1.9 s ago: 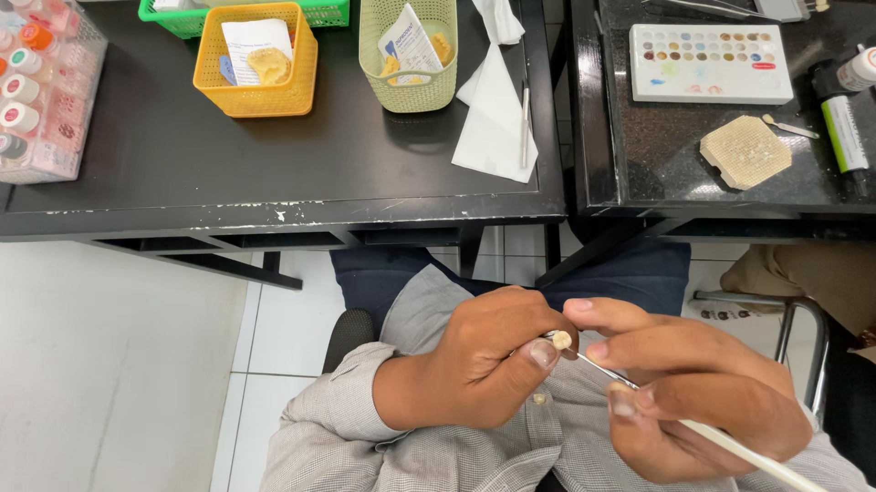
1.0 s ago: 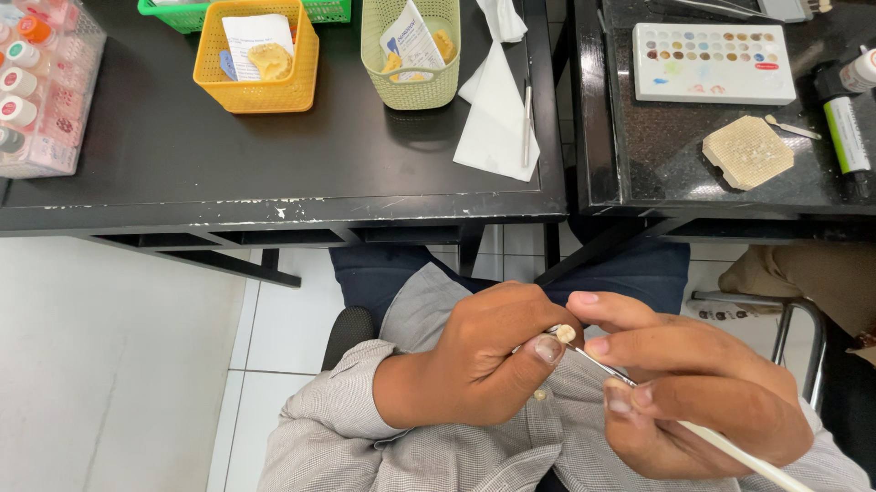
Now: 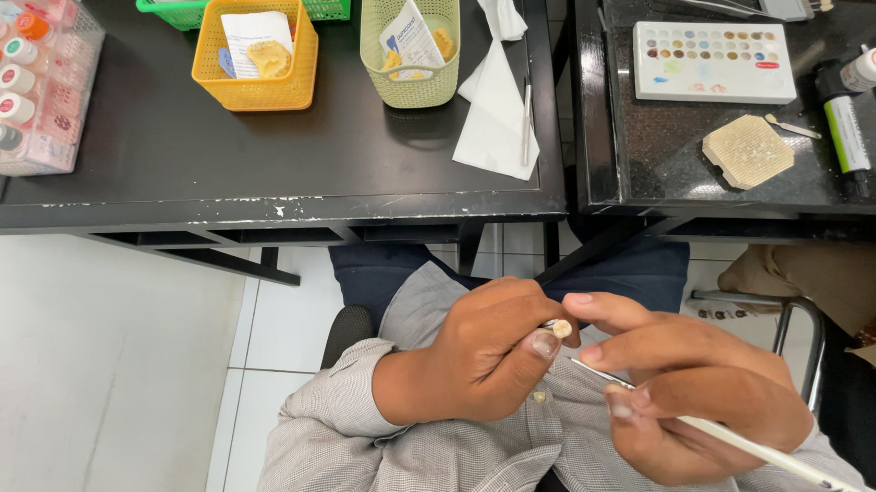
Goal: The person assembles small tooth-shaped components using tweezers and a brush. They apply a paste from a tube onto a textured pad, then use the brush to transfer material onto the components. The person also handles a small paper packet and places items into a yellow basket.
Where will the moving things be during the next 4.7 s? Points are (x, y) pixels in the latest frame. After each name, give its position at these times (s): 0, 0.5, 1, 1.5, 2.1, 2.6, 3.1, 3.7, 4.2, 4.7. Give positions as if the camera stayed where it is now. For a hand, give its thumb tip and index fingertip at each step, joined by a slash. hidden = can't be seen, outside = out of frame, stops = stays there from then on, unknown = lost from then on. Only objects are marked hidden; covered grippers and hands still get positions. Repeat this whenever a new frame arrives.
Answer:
white-handled fine brush: (712, 429) (688, 431) (685, 433) (729, 409) (748, 377) (674, 439) (650, 449) (652, 452) stops
small tooth crown: (561, 328) (562, 328) (565, 332) (556, 328) (546, 321) (517, 352) (517, 359) stops
left hand: (553, 337)/(566, 339) (557, 339)/(568, 334) (555, 339)/(572, 331) (550, 334)/(550, 348) (560, 316)/(579, 326) (526, 356)/(527, 391) (526, 363)/(536, 389) stops
right hand: (611, 381)/(640, 383) (594, 377)/(633, 379) (586, 377)/(627, 372) (646, 389)/(670, 384) (658, 359)/(684, 337) (579, 412)/(595, 383) (566, 421)/(584, 392) (570, 419)/(591, 398) stops

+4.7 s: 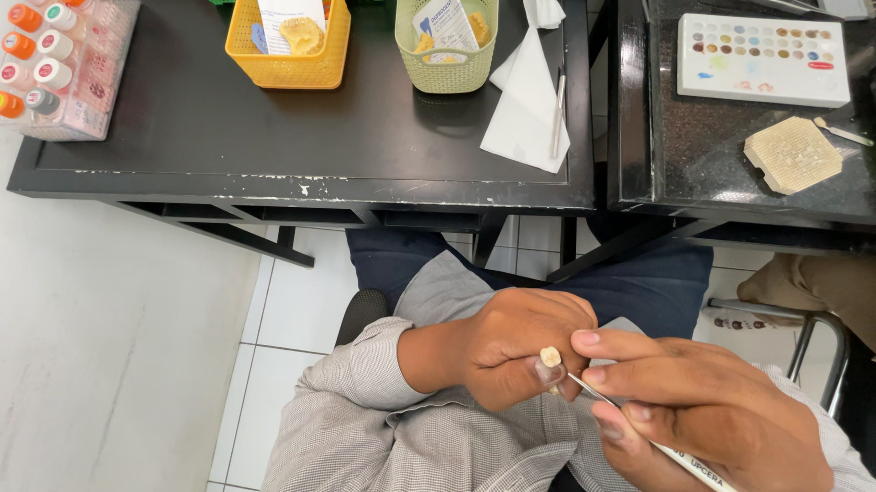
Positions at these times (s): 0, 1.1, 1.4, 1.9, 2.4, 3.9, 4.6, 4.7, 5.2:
white-handled fine brush: (684, 461) (692, 461) (698, 459) (696, 460) (699, 464) (697, 464) (700, 454) (699, 445) (685, 446)
small tooth crown: (550, 357) (554, 361) (553, 370) (553, 373) (553, 373) (554, 377) (551, 347) (553, 338) (554, 334)
left hand: (558, 358)/(564, 383) (562, 361)/(562, 388) (561, 372)/(559, 390) (556, 374)/(555, 391) (560, 374)/(556, 390) (561, 379)/(555, 386) (558, 354)/(564, 387) (559, 350)/(569, 387) (561, 344)/(584, 376)
right hand: (593, 415)/(619, 403) (603, 420)/(635, 419) (608, 423)/(638, 413) (607, 425)/(637, 418) (604, 425)/(637, 420) (604, 424)/(641, 416) (613, 412)/(642, 398) (608, 406)/(637, 384) (588, 392)/(620, 376)

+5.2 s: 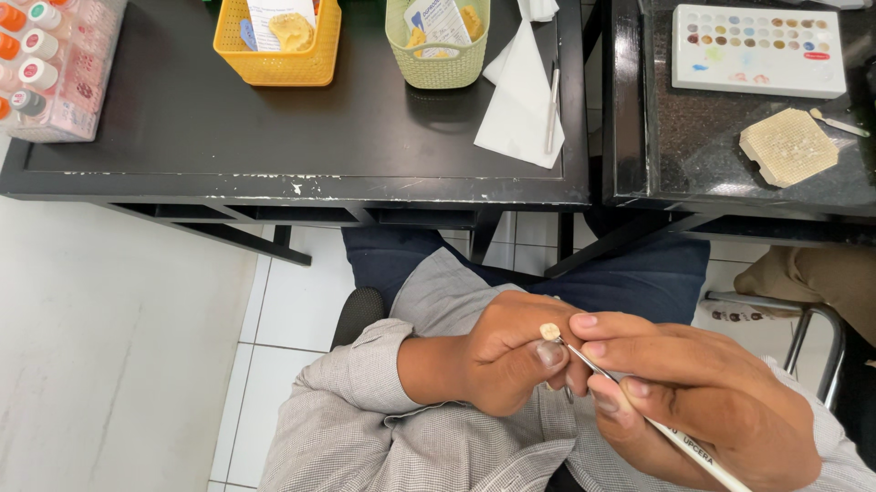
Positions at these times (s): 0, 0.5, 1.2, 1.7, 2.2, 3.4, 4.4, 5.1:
white-handled fine brush: (684, 443) (681, 445) (676, 454) (722, 424) (683, 420) (811, 169) (530, 182) (483, 161)
small tooth crown: (550, 331) (551, 334) (556, 339) (567, 330) (562, 320) (537, 309) (456, 290) (422, 243)
metal ring-handled forceps: (565, 388) (564, 387) hidden hidden hidden (545, 348) (478, 340) (447, 298)
left hand: (558, 341)/(581, 373) (560, 342)/(577, 374) (567, 348)/(582, 372) (571, 343)/(581, 359) (565, 337)/(579, 334) (548, 320)/(574, 336) (471, 313)/(519, 326) (435, 264)/(480, 251)
right hand: (585, 389)/(617, 372) (586, 391)/(615, 377) (579, 397)/(622, 386) (630, 379)/(666, 364) (615, 382)/(647, 361) (711, 196)/(745, 205) (519, 225)/(594, 223) (721, 180)/(734, 192)

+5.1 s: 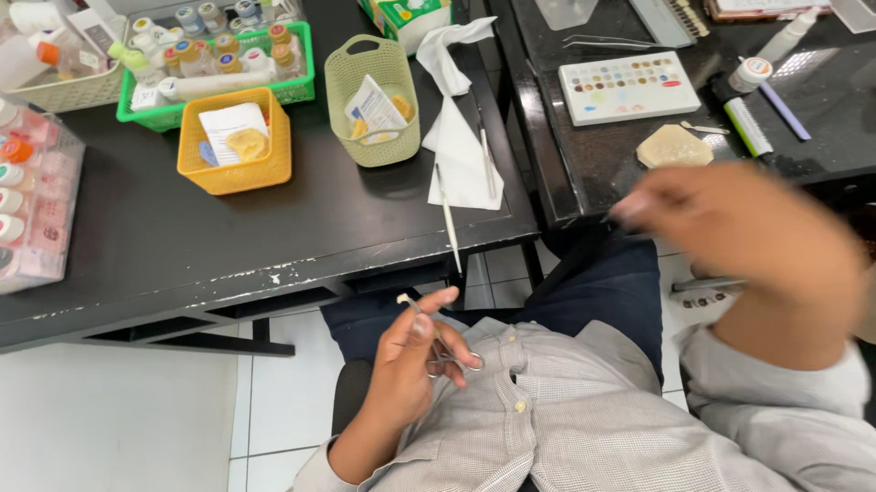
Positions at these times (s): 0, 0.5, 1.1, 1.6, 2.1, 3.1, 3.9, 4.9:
small tooth crown: (402, 298) (385, 276) (402, 288) (502, 272) (627, 107) (643, 165) (616, 120) (622, 119)
metal ring-handled forceps: (435, 342) (423, 321) (433, 323) (521, 304) (638, 151) (642, 219) (625, 169) (624, 171)
green and black paste syringe: (743, 120) (743, 120) (765, 115) (838, 103) (825, 95) (862, 196) (784, 140) (777, 139)
small black syringe cap: (769, 163) (769, 163) (781, 158) (719, 148) (730, 131) (709, 209) (696, 141) (691, 144)
left hand: (419, 313)/(453, 293) (410, 306)/(443, 293) (421, 313)/(451, 299) (512, 293)/(545, 287) (641, 142)/(671, 129) (674, 211)/(674, 229) (662, 159)/(663, 161) (665, 160)/(661, 165)

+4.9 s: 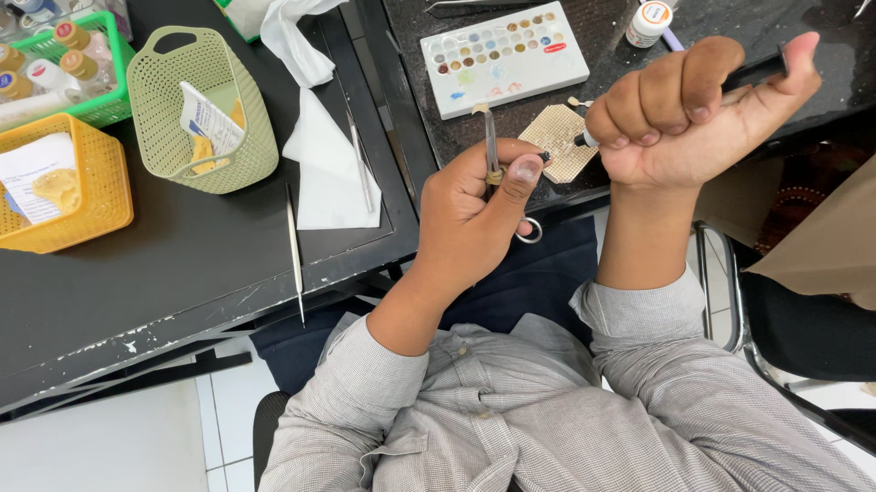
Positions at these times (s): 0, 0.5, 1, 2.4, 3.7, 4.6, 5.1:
small tooth crown: (480, 108) (481, 106) (482, 107) (487, 111) (492, 112) (492, 112) (499, 118)
green and black paste syringe: (684, 98) (684, 99) (682, 100) (690, 96) (689, 101) (705, 101) (715, 149)
left hand: (535, 161)/(542, 158) (533, 161)/(542, 161) (535, 162)/(542, 160) (539, 165)/(545, 162) (542, 167)/(545, 162) (539, 170)/(544, 163) (543, 177)/(548, 163)
right hand: (814, 52)/(704, 113) (815, 52)/(706, 114) (813, 52)/(705, 117) (830, 53)/(708, 113) (818, 46)/(711, 111) (839, 68)/(736, 111) (861, 121)/(758, 162)

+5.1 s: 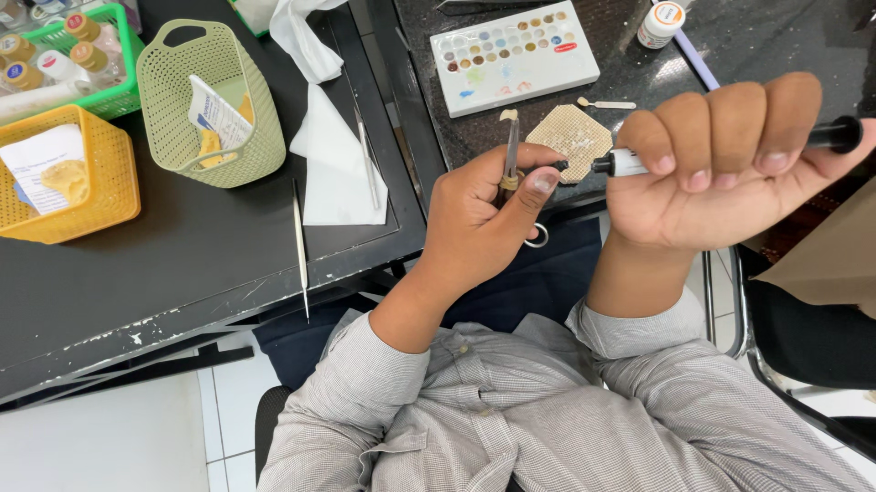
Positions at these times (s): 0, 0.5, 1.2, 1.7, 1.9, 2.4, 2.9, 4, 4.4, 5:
small tooth crown: (509, 115) (510, 117) (482, 115) (475, 118) (474, 122) (467, 198) (370, 358) (334, 315) (424, 400) (454, 400)
metal ring-handled forceps: (509, 182) (511, 183) (497, 181) (490, 188) (487, 190) (483, 263) (371, 391) (335, 358) (356, 413) (409, 396)
green and black paste syringe: (725, 149) (706, 152) (768, 201) (734, 311) (718, 364) outside (683, 171) (616, 197) stops
small black syringe cap: (561, 165) (563, 168) (552, 175) (540, 188) (534, 195) (712, 202) hidden hidden (662, 312) (662, 312)
curved metal tweezers: (486, 4) (486, 4) (486, 4) (486, 4) (486, 4) (486, 4) (486, 4) (575, 206) (638, 347) (513, 373)
left hand: (553, 174)/(558, 161) (553, 176)/(561, 161) (537, 175)/(542, 170) (530, 183)/(535, 175) (527, 186)/(532, 182) (491, 253)/(532, 252) (359, 406)/(392, 345) (325, 374)/(364, 344) (363, 435)/(374, 382) (405, 413)/(386, 401)
right hand: (874, 122)/(770, 162) (862, 129)/(738, 173) (774, 149)/(688, 133) (663, 181)/(670, 109) (635, 196)/(618, 124) (775, 128)/(820, 111) (647, 108)/(693, 78) outside (551, 370)/(554, 340) (427, 384)/(436, 358)

